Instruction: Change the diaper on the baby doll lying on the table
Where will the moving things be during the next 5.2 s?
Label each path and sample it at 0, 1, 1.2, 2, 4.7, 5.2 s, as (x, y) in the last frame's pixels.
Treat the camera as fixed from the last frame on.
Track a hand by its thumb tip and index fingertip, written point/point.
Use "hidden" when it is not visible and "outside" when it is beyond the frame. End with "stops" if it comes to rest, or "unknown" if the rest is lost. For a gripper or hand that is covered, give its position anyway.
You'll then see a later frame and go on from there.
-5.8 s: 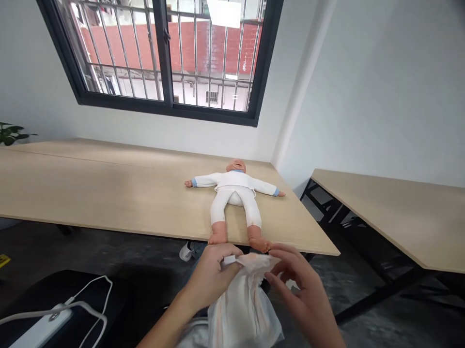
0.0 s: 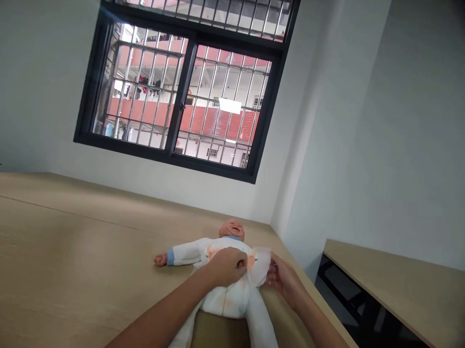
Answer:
right hand: (267, 255)/(265, 264) (259, 286)/(256, 288) (259, 287)/(258, 290) (261, 293)/(268, 299) (263, 297)/(261, 293) (267, 289)/(266, 283)

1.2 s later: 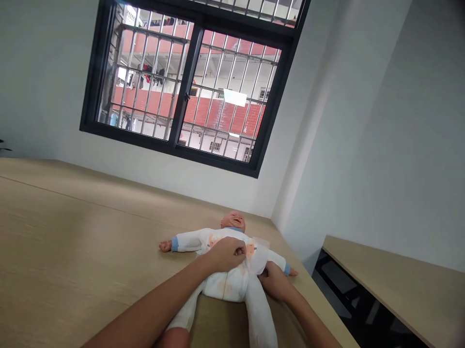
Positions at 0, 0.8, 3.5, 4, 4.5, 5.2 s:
right hand: (258, 276)/(257, 279) (259, 281)/(266, 287) (261, 285)/(260, 282) (266, 278)/(264, 272) (264, 283)/(264, 278) (267, 284)/(265, 277)

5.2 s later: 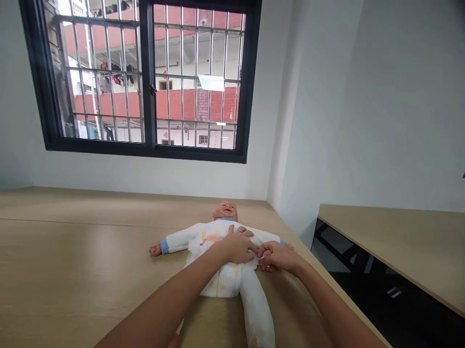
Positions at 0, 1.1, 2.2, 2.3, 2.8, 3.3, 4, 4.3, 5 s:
left hand: (253, 255)/(259, 255) (250, 250)/(248, 254) unknown
right hand: (262, 264)/(261, 258) (260, 262)/(259, 254) (243, 249)/(247, 239) (243, 252)/(245, 241) (243, 251)/(240, 238) (245, 247)/(243, 251) (189, 249)/(189, 257) (184, 257)/(189, 266) (183, 258)/(187, 266)

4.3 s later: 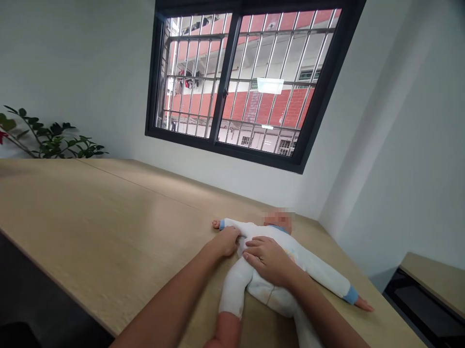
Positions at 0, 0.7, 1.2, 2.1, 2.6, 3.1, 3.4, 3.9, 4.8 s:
white patterned diaper: (272, 280) (273, 284) (283, 286) (286, 286) (284, 287) (284, 290) (290, 283) stops
left hand: (234, 244)/(241, 242) (244, 254)/(242, 253) (241, 250)/(246, 252) (245, 253)/(243, 250) (239, 256)/(237, 254) (251, 243)/(247, 244) (264, 237)/(258, 238) (274, 242)/(266, 246) (275, 256)/(272, 248)
right hand: (246, 254)/(247, 263) (246, 254)/(246, 263) (255, 252)/(259, 264) (261, 253)/(257, 260) unknown

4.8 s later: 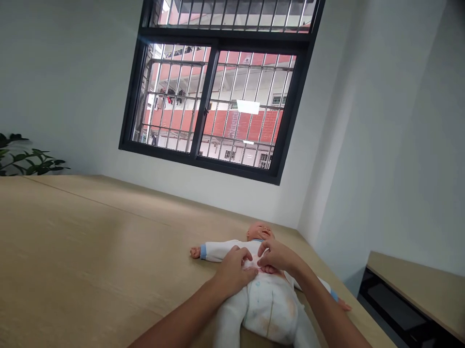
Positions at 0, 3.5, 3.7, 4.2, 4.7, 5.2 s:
left hand: (255, 271)/(253, 262) (241, 283)/(257, 269) (243, 291)/(257, 271) (249, 277)/(256, 273) unknown
right hand: (262, 266)/(260, 257) (289, 282)/(299, 293) (300, 316)/(295, 303) (284, 300)/(294, 300) (287, 308)/(298, 304) (289, 297)/(299, 303)

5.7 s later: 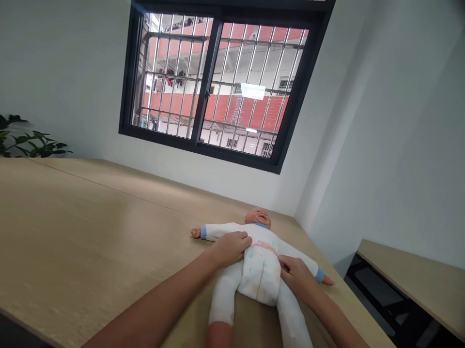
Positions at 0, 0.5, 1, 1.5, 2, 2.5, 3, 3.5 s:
left hand: (245, 249)/(248, 249) (244, 249)/(246, 247) (231, 238)/(235, 239) (249, 270)/(242, 270) (216, 249)/(213, 252) (223, 259)/(222, 260) (245, 244)/(252, 240) (255, 263)/(256, 243)
right hand: (282, 268)/(290, 275) (283, 266)/(284, 271) (285, 264)/(297, 276) (275, 270)/(289, 287) (298, 274)/(301, 283) (286, 275)/(290, 286) (286, 257)/(281, 260) (279, 258)/(274, 256)

